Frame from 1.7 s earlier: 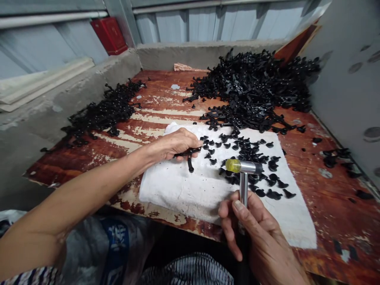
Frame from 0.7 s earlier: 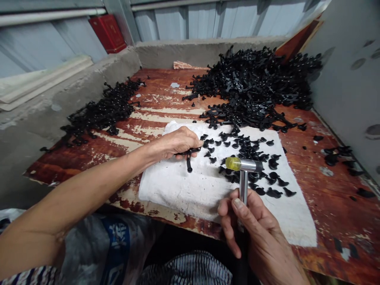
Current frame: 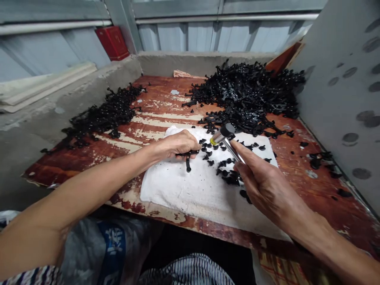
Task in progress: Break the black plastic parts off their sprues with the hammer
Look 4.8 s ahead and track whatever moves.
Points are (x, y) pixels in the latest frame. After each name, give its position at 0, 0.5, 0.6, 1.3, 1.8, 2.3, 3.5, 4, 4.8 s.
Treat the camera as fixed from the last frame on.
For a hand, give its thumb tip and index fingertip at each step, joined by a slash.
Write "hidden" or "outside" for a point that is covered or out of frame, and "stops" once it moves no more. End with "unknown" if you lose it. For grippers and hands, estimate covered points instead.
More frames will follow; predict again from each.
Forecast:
yellow-tipped hammer with black handle: (234, 153) (217, 145) (217, 144) (216, 143) (227, 146) (223, 152) (251, 188) (258, 203) (258, 205)
branched black plastic sprue: (188, 155) (188, 155) (187, 155) (187, 156) (191, 168) (201, 157) (197, 167) (203, 169) (202, 168)
left hand: (200, 148)/(196, 153) (198, 150)/(196, 154) (197, 150)/(195, 154) (196, 151)/(194, 157) (204, 160)/(197, 167) (206, 156)/(201, 161) (203, 164)/(198, 161) (206, 166)/(204, 165) (207, 165)/(202, 164)
right hand: (236, 165)/(227, 142) (225, 163)/(213, 145) (229, 163)/(214, 143) (231, 159)/(216, 139) (215, 152)/(220, 154) (208, 151)/(217, 151) (252, 198)/(244, 193) (256, 213)/(248, 202) (257, 215)/(248, 202)

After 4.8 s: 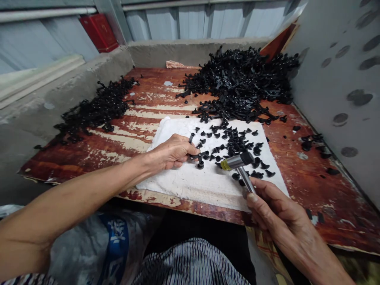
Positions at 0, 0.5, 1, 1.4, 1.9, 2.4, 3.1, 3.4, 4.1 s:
yellow-tipped hammer with black handle: (249, 184) (248, 169) (247, 147) (226, 156) (222, 153) (229, 152) (237, 150) (236, 150) (225, 131)
branched black plastic sprue: (195, 155) (197, 153) (198, 154) (197, 155) (195, 155) (185, 162) (198, 158) stops
left hand: (200, 152)/(195, 150) (200, 151)/(194, 147) (199, 152)/(194, 149) (200, 153)/(195, 150) (200, 153)/(195, 150) (192, 151)/(185, 156) (205, 149)/(198, 153) stops
right hand: (247, 193)/(239, 184) (256, 190)/(245, 159) (251, 174)/(238, 139) (245, 174)/(227, 146) (240, 170)/(219, 148) unknown

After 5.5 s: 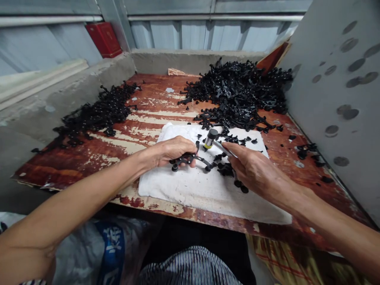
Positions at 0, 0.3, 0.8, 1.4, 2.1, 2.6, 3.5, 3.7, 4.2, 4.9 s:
yellow-tipped hammer with black handle: (223, 149) (236, 154) (242, 158) (242, 158) (228, 144) (221, 148) (289, 173) (288, 172) (290, 170) (320, 189)
branched black plastic sprue: (190, 158) (193, 161) (195, 159) (196, 160) (194, 160) (193, 159) (198, 143) (161, 94) hidden hidden
left hand: (197, 153)/(196, 156) (201, 158)/(194, 162) (207, 156)/(197, 159) (210, 157)/(199, 161) (205, 158)/(196, 159) (203, 159)/(196, 160) (186, 147)/(190, 144) (157, 109)/(157, 108) (212, 124)/(212, 126) (265, 136)/(264, 139)
right hand: (231, 160)/(220, 152) (240, 163)/(230, 153) (245, 165)/(234, 155) (245, 165)/(235, 155) (243, 158)/(226, 136) (238, 162)/(222, 143) (280, 167)/(283, 162) (284, 168)/(280, 161) (287, 166)/(279, 160) (340, 164)/(297, 168)

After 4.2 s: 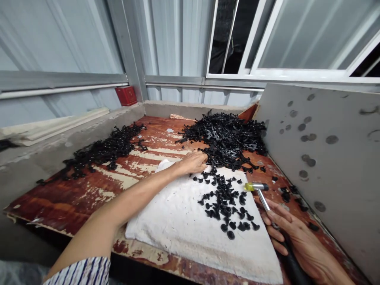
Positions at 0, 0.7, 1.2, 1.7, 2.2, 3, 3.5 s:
yellow-tipped hammer with black handle: (271, 215) (295, 238) (317, 248) (306, 251) (283, 237) (277, 226) (275, 225)
branched black plastic sprue: hidden (254, 186) (274, 209) (227, 200) (184, 193) (188, 182) (188, 182)
left hand: (203, 164)/(204, 165) (240, 181)/(243, 183) (276, 212)/(263, 212) (233, 188)/(232, 194) (189, 187)/(185, 191) (191, 178)/(188, 180) (191, 178)/(188, 180)
right hand: (265, 210)/(262, 203) (301, 212)/(275, 214) (301, 231)/(293, 219) (295, 226)/(284, 224) (272, 223)/(268, 220) (267, 219)/(266, 218) (266, 219)/(266, 220)

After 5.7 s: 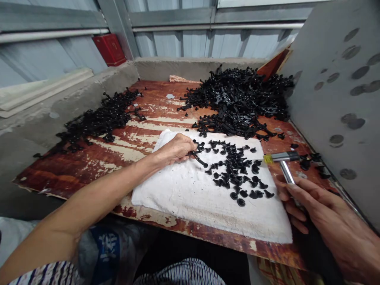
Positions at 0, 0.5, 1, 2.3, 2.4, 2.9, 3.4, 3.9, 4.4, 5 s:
yellow-tipped hammer with black handle: hidden (225, 140) (213, 141) (291, 167) (303, 191) (290, 219) (282, 217) (278, 217) (279, 217) (281, 217)
branched black plastic sprue: (195, 154) (195, 154) (195, 154) (200, 154) (219, 163) (192, 164) (168, 165) (184, 181) (177, 176) (189, 168)
left hand: (196, 148)/(195, 152) (196, 148)/(196, 150) (196, 149)/(195, 151) (212, 146)/(202, 150) (238, 153)/(221, 159) unknown

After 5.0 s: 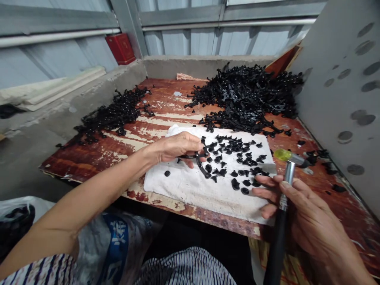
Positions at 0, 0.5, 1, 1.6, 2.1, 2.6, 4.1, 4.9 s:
yellow-tipped hammer with black handle: (284, 201) (282, 202) (283, 202) (281, 202) (282, 202) (280, 202) (188, 197) (200, 200)
branched black plastic sprue: (198, 158) (195, 161) (193, 161) (169, 157) (155, 164) (166, 156) (170, 196) (154, 176)
left hand: (209, 149)/(201, 154) (208, 153)/(197, 160) (204, 150)/(194, 157) (179, 149)/(174, 154) (165, 157)/(164, 157) (178, 149)/(174, 148) (168, 190)/(166, 188) (157, 173)/(151, 173)
right hand: (273, 183)/(274, 179) (272, 184)/(273, 180) (272, 185)/(273, 180) (270, 186)/(272, 180) (268, 186)/(271, 181) (264, 186)/(270, 181) (179, 188)/(182, 194) (189, 189)/(188, 188)

